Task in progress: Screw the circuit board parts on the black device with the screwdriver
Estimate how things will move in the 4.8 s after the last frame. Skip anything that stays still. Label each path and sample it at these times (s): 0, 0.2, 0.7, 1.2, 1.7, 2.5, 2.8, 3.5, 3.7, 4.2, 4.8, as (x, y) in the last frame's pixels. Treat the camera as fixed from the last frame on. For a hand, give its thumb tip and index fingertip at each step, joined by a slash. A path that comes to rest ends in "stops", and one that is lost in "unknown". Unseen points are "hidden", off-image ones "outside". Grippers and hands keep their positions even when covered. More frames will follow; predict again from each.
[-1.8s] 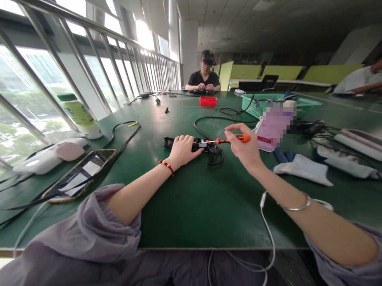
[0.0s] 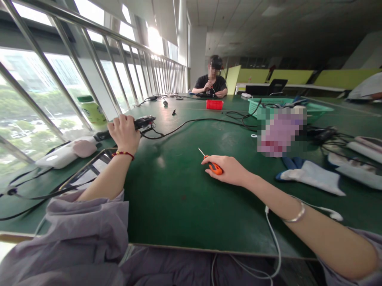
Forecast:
black corded device: (125, 129) (146, 124) (198, 146) (197, 146) (197, 146) (197, 146) (197, 146) (197, 146) (197, 146) (191, 149) (191, 149)
orange and black screwdriver: (212, 164) (219, 152) (225, 150) (225, 151) (225, 151) (225, 151) (224, 151) (224, 152) (223, 153) (216, 155) (215, 158)
left hand: (135, 128)/(134, 121) (155, 126)/(156, 117) (199, 142)/(201, 138) (152, 139)/(158, 131) (153, 143)/(160, 144) (159, 145)/(160, 145) (153, 138)/(153, 137) (161, 147)/(162, 148) (160, 146)/(161, 148) (199, 143)/(202, 144) (199, 147)/(202, 148)
right hand: (208, 172)/(203, 166) (214, 159)/(210, 151) (221, 155)/(219, 148) (221, 156)/(218, 149) (221, 157)/(218, 149) (221, 158)/(219, 151) (221, 156)/(219, 150) (221, 157)/(218, 150) (219, 158)/(217, 151) (211, 160)/(209, 155) (212, 163)/(209, 156)

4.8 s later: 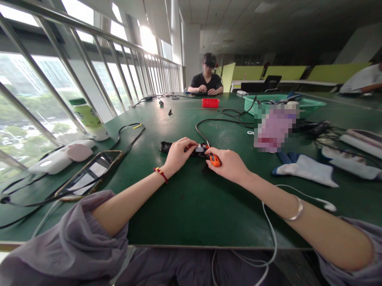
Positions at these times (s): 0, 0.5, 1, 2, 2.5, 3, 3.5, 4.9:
orange and black screwdriver: (212, 156) (213, 157) (213, 156) (228, 142) (231, 139) (232, 140) (231, 134) (232, 141)
left hand: (195, 146)/(198, 148) (194, 150)/(195, 151) (198, 152)/(197, 153) (205, 150)/(207, 148) (204, 150)/(207, 149) (203, 149)/(207, 150) (201, 156)/(208, 153) (202, 153)/(196, 146)
right hand: (209, 162)/(205, 155) (209, 163)/(206, 156) (209, 162)/(206, 155) (227, 134)/(221, 141) (236, 128)/(229, 137) (236, 130)/(230, 137) (227, 138)/(227, 133) (229, 135)/(231, 133)

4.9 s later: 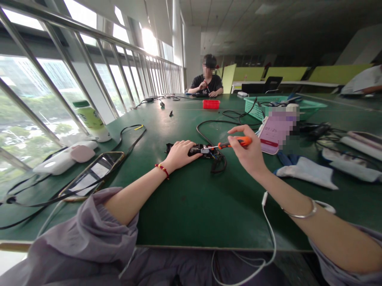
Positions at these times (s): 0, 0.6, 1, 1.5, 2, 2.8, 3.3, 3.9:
right hand: (228, 138)/(230, 136) (230, 137)/(236, 129) (227, 141)/(234, 131) (227, 141)/(231, 138) (225, 144)/(234, 130) (224, 146)/(234, 129) (222, 142)/(229, 136) (221, 145)/(230, 134)

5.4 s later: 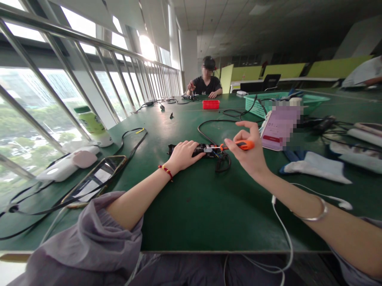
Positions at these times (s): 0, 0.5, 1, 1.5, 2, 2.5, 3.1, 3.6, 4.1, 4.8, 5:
orange and black screwdriver: (233, 145) (234, 144) (243, 141) (239, 142) (238, 143) (238, 142) (236, 138) (238, 141) (237, 139) (231, 136) (237, 143)
right hand: (225, 141)/(233, 129) (228, 139)/(232, 136) (240, 133)/(242, 141) (236, 135)/(239, 142) (233, 136)/(235, 136) (231, 136)/(234, 139) (232, 136)/(237, 123) (233, 133)/(231, 131) (233, 135)/(236, 124) (231, 136)/(243, 116) (230, 135)/(235, 132)

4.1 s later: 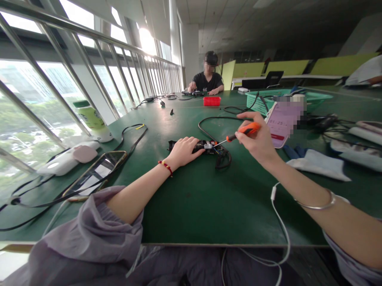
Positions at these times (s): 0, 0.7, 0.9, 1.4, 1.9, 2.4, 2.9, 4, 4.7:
orange and black screwdriver: (238, 135) (232, 132) (238, 139) (240, 139) (239, 135) (230, 130) (233, 131) (239, 137) (181, 190)
right hand: (234, 130)/(237, 119) (232, 131)/(245, 112) (231, 131)/(236, 127) (233, 129)/(238, 124) (234, 127)/(243, 113) (233, 131)/(248, 109) (234, 131)/(241, 112) (233, 129)/(233, 127) (201, 176)/(197, 173)

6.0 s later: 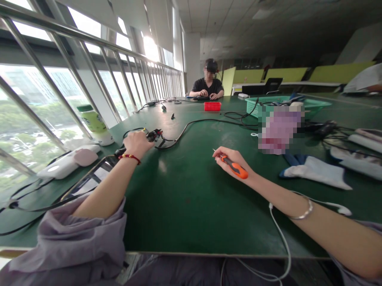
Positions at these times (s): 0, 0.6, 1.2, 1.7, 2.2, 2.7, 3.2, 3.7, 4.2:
black corded device: (138, 142) (129, 137) (163, 136) (198, 150) (196, 151) (196, 151) (196, 151) (197, 151) (195, 154)
orange and black screwdriver: (230, 164) (210, 178) (212, 169) (213, 163) (229, 171) (240, 160) (234, 158) stops
left hand: (155, 142)/(145, 141) (138, 141)/(135, 134) (174, 137)/(174, 127) (199, 145)/(199, 143) (149, 142)/(150, 142) (158, 143)/(162, 144) (161, 145)/(164, 146) (158, 142)/(161, 138) (195, 143)/(201, 143)
right hand: (217, 160)/(214, 159) (212, 166)/(210, 166) (213, 161)/(206, 160) (213, 164)/(209, 165) (216, 167)/(213, 163) (221, 155)/(223, 154) (226, 152)/(227, 148) (228, 150)/(226, 147) (220, 150)/(224, 155)

